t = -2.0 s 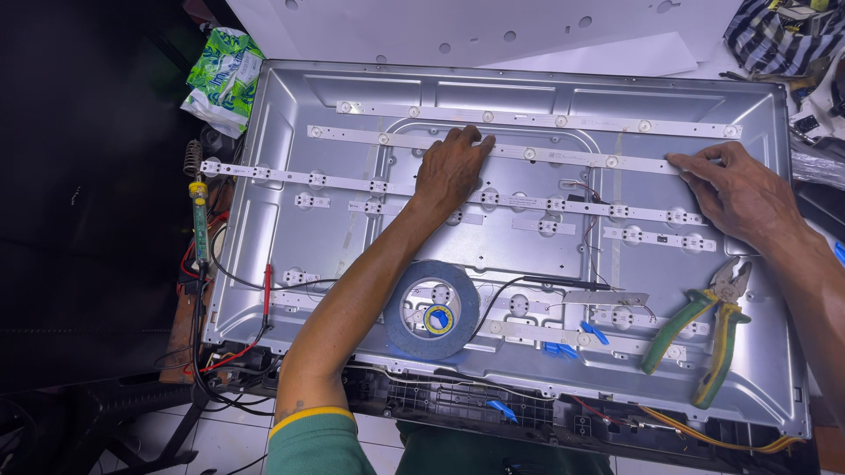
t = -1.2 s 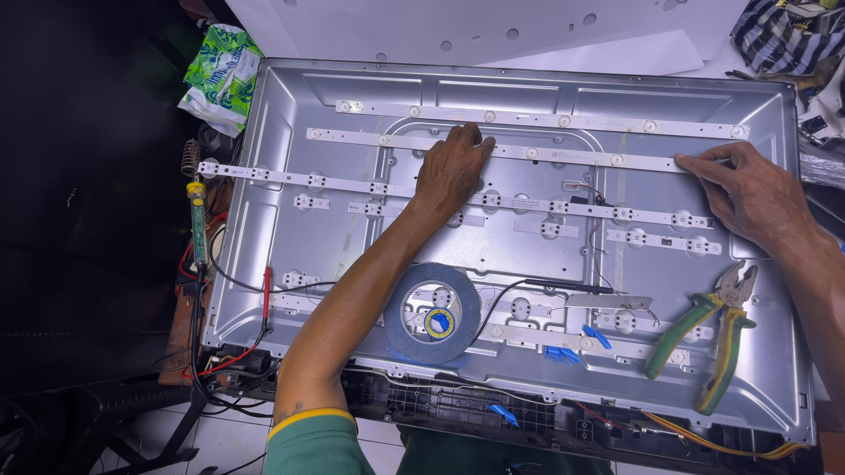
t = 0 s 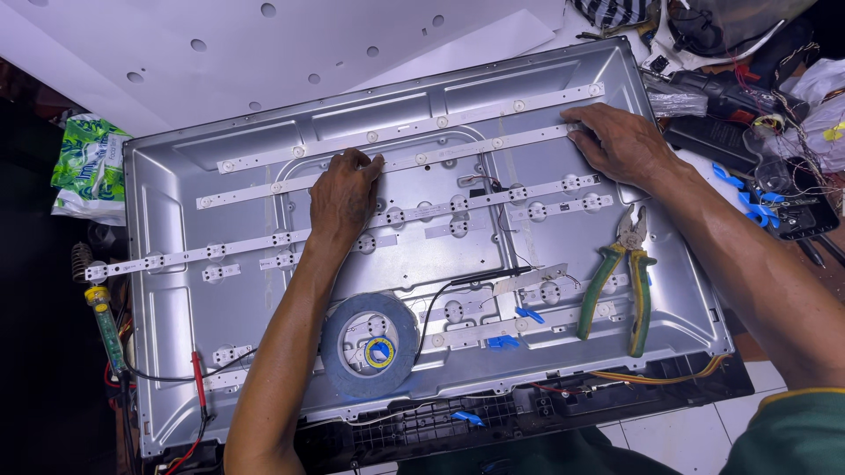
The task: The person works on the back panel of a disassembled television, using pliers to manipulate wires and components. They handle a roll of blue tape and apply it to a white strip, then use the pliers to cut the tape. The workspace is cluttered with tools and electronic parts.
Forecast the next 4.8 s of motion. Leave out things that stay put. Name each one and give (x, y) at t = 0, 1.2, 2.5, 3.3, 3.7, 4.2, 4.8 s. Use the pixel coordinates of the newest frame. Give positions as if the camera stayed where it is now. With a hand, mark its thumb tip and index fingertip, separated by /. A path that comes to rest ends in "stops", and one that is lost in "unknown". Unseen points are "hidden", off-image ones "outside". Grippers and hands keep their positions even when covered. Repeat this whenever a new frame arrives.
long white LED strip: (359, 224) (325, 239) (355, 190) (347, 193) (358, 186) (357, 189) (356, 193)
left hand: (373, 177)/(381, 164) (374, 233)/(368, 212) (384, 181)/(370, 181) (360, 183)/(365, 174) (382, 193)/(361, 210) (418, 213)/(396, 215) (438, 245)/(417, 247)
right hand: (573, 134)/(565, 118) (532, 205)/(528, 186) (570, 155)/(584, 137) stops

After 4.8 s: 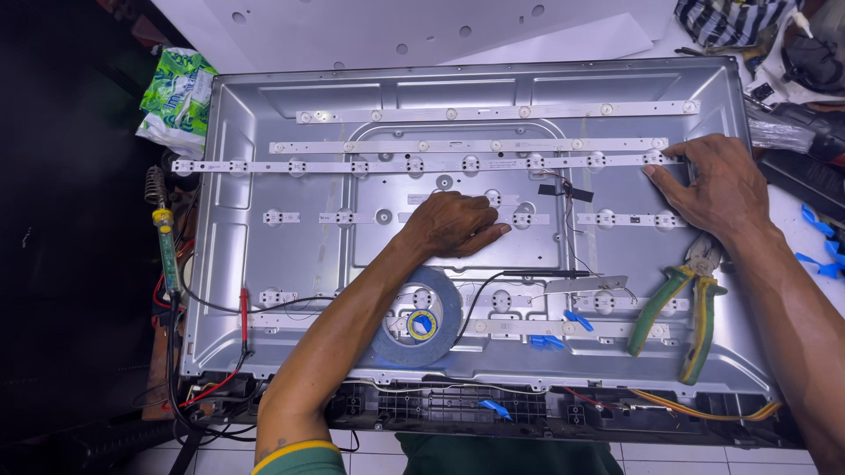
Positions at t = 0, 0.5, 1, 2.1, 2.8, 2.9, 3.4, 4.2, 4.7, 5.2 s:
right hand: (653, 173)/(670, 156) (653, 173)/(673, 156) (653, 172)/(673, 156) (658, 170)/(665, 154) (656, 169)/(665, 154) (656, 170)/(665, 154) (656, 170)/(666, 155) (656, 168)/(668, 152) (666, 165)/(669, 149) (679, 153)/(677, 146)

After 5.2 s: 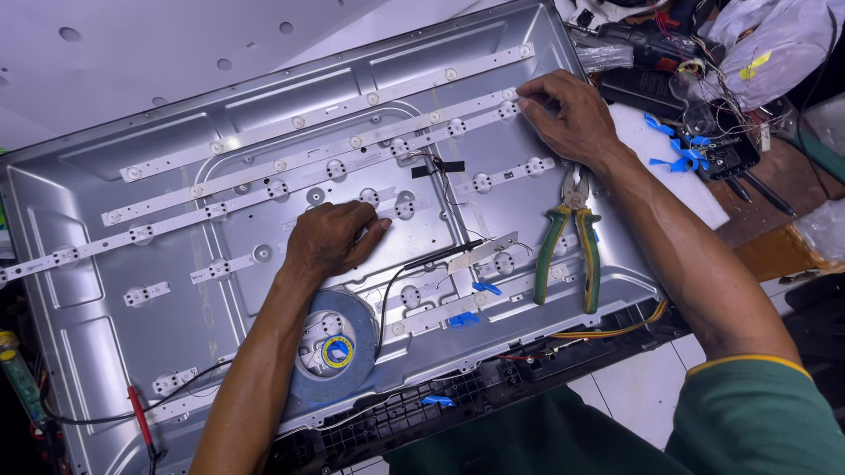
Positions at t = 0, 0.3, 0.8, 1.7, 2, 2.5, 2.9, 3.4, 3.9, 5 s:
green and yellow pliers: (572, 228) (572, 228) (572, 228) (570, 228) (593, 196) (599, 177) (676, 144) (700, 162) (669, 151) (602, 200)
roll of blue tape: (327, 344) (327, 344) (327, 344) (330, 343) (334, 338) (320, 343) (268, 324) (259, 286) (291, 303) (340, 302)
left hand: (385, 222)/(361, 229) (384, 221)/(361, 230) (386, 220)/(367, 228) (355, 325)/(356, 303) (383, 393)/(353, 286) (353, 400)/(323, 279) (295, 385)/(271, 241) (291, 323)/(251, 218) (331, 340)/(290, 243) (397, 341)/(347, 235)
right hand: (522, 103)/(520, 96) (519, 112)/(517, 102) (519, 112)/(518, 102) (582, 246)/(595, 229) (607, 211)/(616, 195) (615, 192)/(627, 172) (659, 179)/(676, 154) (689, 166)/(671, 165) (683, 191)/(648, 167) (586, 230)/(604, 241)

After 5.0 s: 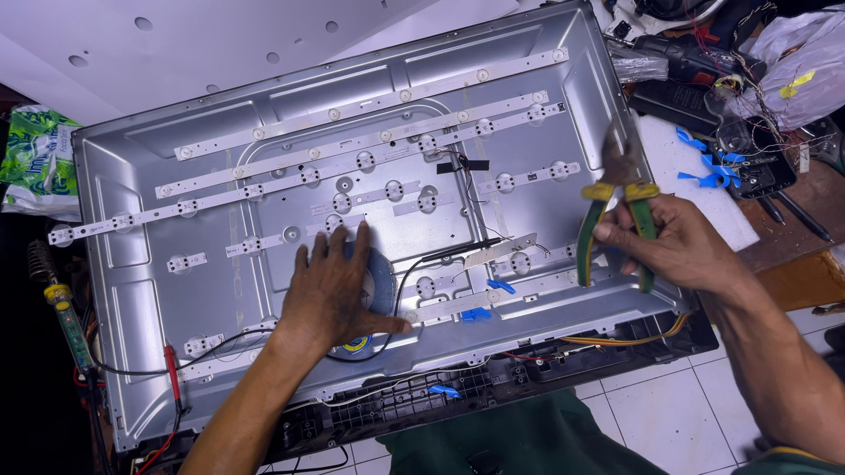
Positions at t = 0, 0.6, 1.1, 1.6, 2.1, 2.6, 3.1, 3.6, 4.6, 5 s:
green and yellow pliers: (618, 207) (572, 305) (599, 241) (588, 132) (546, 138) (565, 131) (572, 132) (576, 118) (555, 139) (558, 128)
roll of blue tape: (357, 288) (339, 289) stops
left hand: (407, 330)/(368, 225) (545, 323)/(534, 273) (563, 279)/(542, 265) (521, 199)/(526, 159) (509, 192)/(523, 172) (570, 164)/(554, 108) (593, 117)/(545, 137) (604, 109)/(552, 126) (521, 196)/(515, 128) (520, 193)/(520, 150)
right hand: (599, 236)/(617, 248) (570, 324)/(588, 316) (738, 225)/(643, 160) (630, 70)/(594, 63) (567, 89)/(531, 87) (586, 77)/(611, 54) (548, 76)/(616, 91) (581, 62)/(607, 101) (611, 123)/(518, 123) (622, 118)/(527, 108)

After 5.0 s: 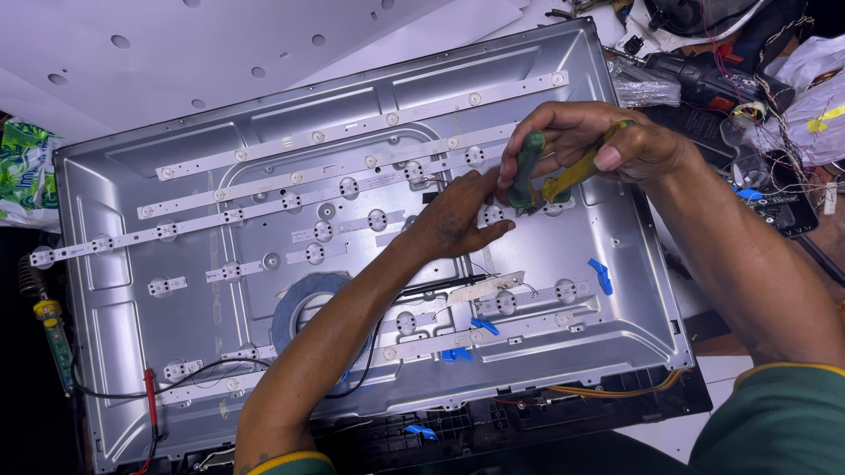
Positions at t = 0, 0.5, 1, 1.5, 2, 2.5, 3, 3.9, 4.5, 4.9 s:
green and yellow pliers: (545, 178) (546, 181) (542, 183) (541, 181) (541, 178) (544, 183) (547, 186) (544, 191) (630, 161) (699, 188)
left hand: (512, 227)/(514, 182) (513, 222)/(513, 208) (517, 219)/(514, 209) (520, 218)/(518, 210) (515, 214)/(522, 201) (514, 223)/(506, 211) (511, 218)/(508, 212) (512, 218)/(504, 217) (512, 217)/(527, 197) (535, 234)/(540, 201)
right hand: (615, 176)/(513, 152) (615, 184)/(513, 170) (601, 189)/(508, 164) (603, 172)/(550, 177) (596, 159)/(548, 174) (607, 180)/(545, 187) (605, 188)/(560, 190) (597, 195)/(552, 198) (793, 128)/(689, 135) outside/(760, 142)

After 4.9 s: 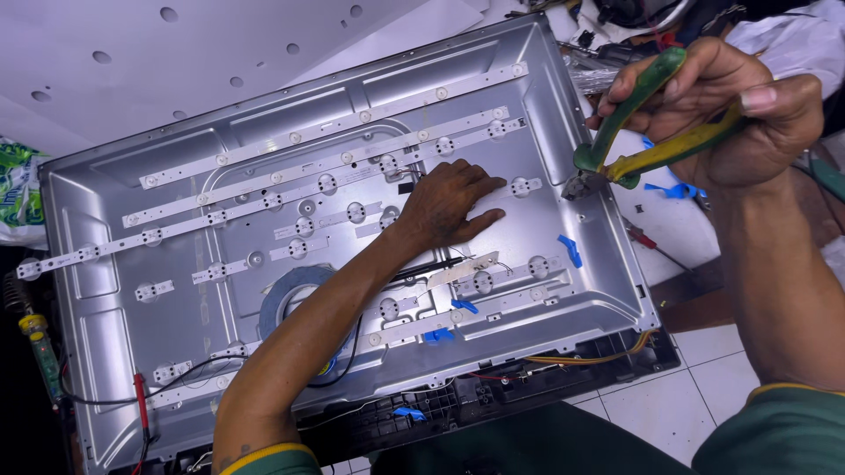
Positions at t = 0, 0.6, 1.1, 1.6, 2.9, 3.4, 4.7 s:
green and yellow pliers: (629, 144) (716, 174) (837, 164) (830, 146) (435, 254) (488, 283) (557, 197)
left hand: (503, 212)/(506, 181) (614, 211)/(620, 193) (688, 209)/(698, 191) (694, 205)/(711, 183) (415, 285)/(407, 254) (459, 275)/(445, 270) (357, 177)/(354, 163)
right hand: (749, 104)/(673, 98) outside/(763, 116) outside outside (503, 257)/(472, 212) (502, 302)/(489, 272) (553, 223)/(566, 221)

